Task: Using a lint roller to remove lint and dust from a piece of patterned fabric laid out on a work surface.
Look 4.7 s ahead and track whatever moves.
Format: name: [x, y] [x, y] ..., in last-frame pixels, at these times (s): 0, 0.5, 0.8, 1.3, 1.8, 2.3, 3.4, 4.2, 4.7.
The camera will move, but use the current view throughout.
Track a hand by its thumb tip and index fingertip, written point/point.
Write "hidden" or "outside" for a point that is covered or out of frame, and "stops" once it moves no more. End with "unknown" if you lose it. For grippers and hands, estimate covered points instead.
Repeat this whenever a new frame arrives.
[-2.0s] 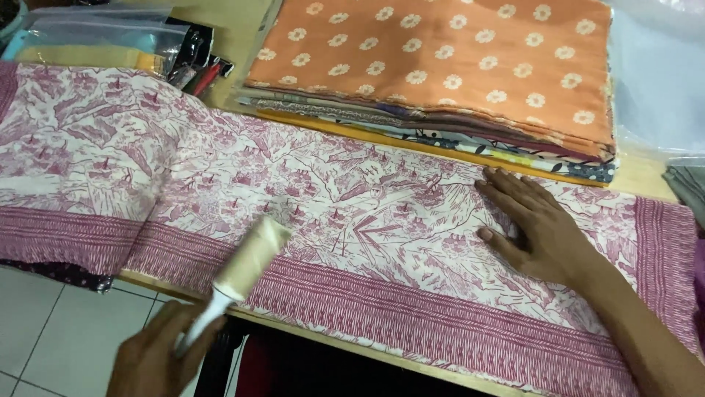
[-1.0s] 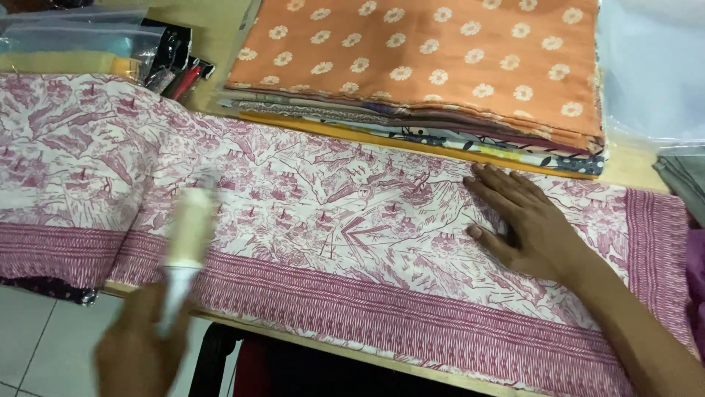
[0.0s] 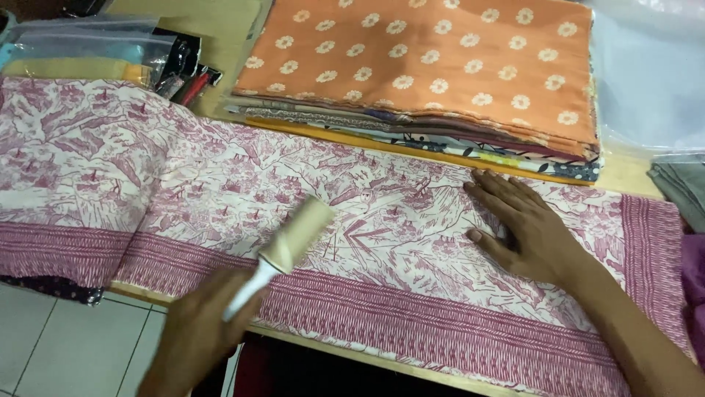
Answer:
white-handled lint roller: [284, 249] [245, 230] [230, 224] [285, 251] [202, 202] [171, 196] [302, 198] [373, 201] [218, 154]
left hand: [259, 296]/[252, 279] [232, 285]/[225, 263] [217, 273]/[205, 254] [249, 295]/[248, 273] [205, 252]/[188, 240] [180, 239]/[165, 233] [278, 238]/[273, 219] [356, 242]/[354, 214] [223, 190]/[207, 181]

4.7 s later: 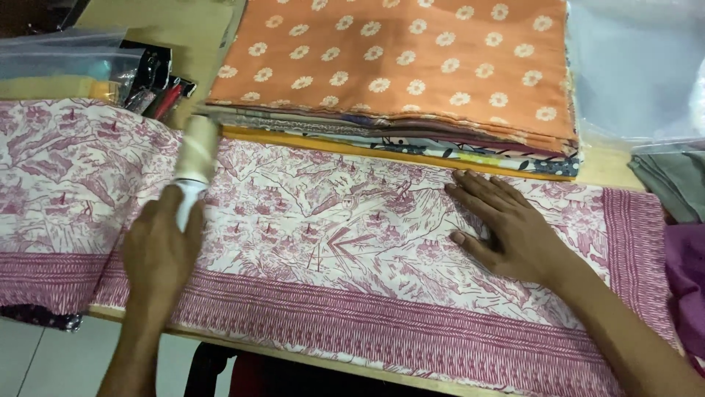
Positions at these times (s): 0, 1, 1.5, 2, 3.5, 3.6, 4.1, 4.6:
white-handled lint roller: [194, 168] [207, 208] [147, 212] [137, 224] [228, 275] [198, 264] [198, 257] [167, 238]
left hand: [200, 204]/[184, 195] [206, 260]/[192, 248] [158, 253]/[138, 247] [150, 270]/[130, 262] [202, 330]/[194, 314] [181, 324]/[172, 308] [185, 311]/[168, 298] [160, 292]/[142, 285]

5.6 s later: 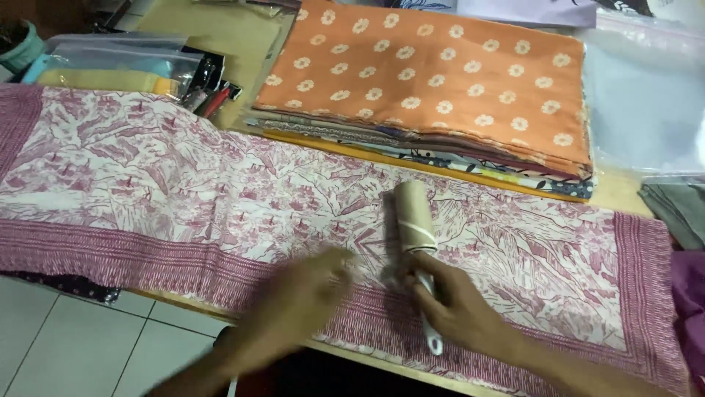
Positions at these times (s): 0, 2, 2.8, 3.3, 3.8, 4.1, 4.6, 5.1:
white-handled lint roller: [418, 240] [440, 221] [437, 219] [440, 224] [440, 238] [411, 244] [394, 244] [394, 244]
right hand: [411, 286]/[396, 280] [435, 269]/[415, 261] [435, 269]/[415, 260] [436, 272]/[416, 262] [425, 291]/[413, 275] [418, 306]/[401, 268] [434, 296]/[413, 254] [505, 232]/[506, 206]

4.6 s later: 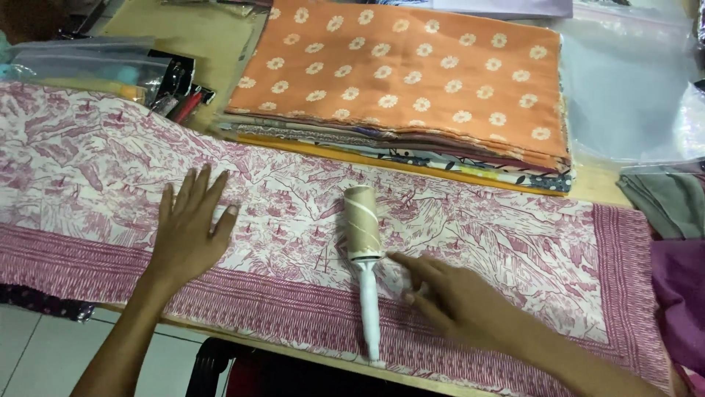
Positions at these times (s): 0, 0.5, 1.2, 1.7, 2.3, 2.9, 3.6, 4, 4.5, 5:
white-handled lint roller: [365, 247] [365, 247] [342, 226] [260, 194] [260, 198] [278, 206] [255, 208] [227, 205] [197, 210] [200, 213]
left hand: [233, 207]/[225, 170] [347, 283]/[320, 263] [327, 276]/[320, 256] [247, 235]/[233, 214] [237, 239]/[228, 217] [253, 247]/[247, 230] [232, 252]/[222, 241] [214, 258]/[204, 248] [189, 261]/[176, 254] [192, 266]/[178, 257]
right hand: [411, 296]/[389, 254] [482, 226]/[483, 201] [482, 231]/[485, 199] stops

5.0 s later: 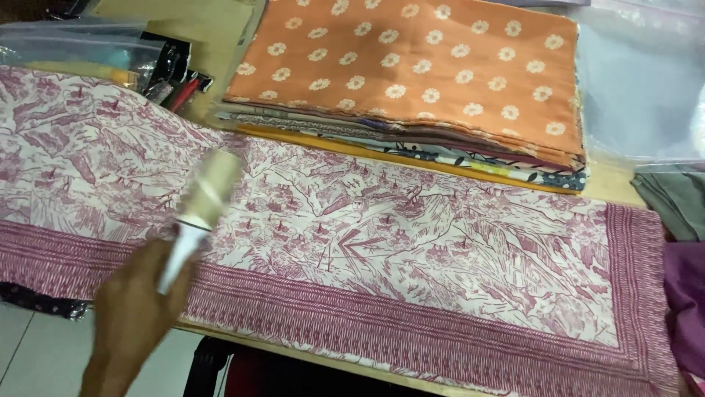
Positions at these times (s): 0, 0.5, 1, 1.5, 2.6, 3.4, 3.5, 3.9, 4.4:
white-handled lint roller: [202, 210] [164, 207] [155, 221] [154, 233] [210, 267] [139, 260] [170, 264] [141, 259] [184, 267]
left hand: [194, 264]/[179, 254] [166, 254]/[145, 251] [159, 269]/[140, 272] [157, 287]/[134, 288] [203, 330]/[181, 319] [147, 313]/[121, 315] [169, 327]/[152, 316] [146, 315]/[120, 314] [174, 333]/[156, 322]
right hand: outside [470, 254]/[476, 203] [469, 254]/[471, 205] stops

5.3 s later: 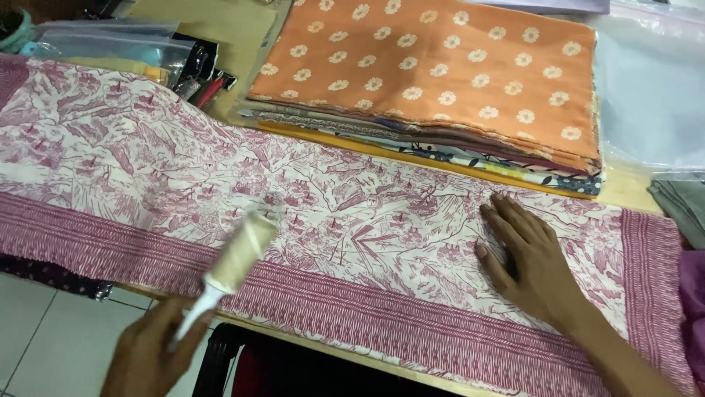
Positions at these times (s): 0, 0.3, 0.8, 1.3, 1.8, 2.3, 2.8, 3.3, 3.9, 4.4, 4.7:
white-handled lint roller: [232, 268] [170, 241] [240, 241] [256, 221] [259, 190] [228, 171] [244, 175] [258, 186] [234, 170] [231, 177] [225, 191]
left hand: [208, 324]/[201, 318] [171, 292]/[148, 293] [224, 296]/[211, 284] [239, 268]/[230, 242] [247, 234]/[237, 216] [229, 212]/[211, 208] [231, 221]/[220, 210] [243, 230]/[232, 227] [228, 213]/[215, 207] [217, 219]/[204, 213] [214, 232]/[199, 231]

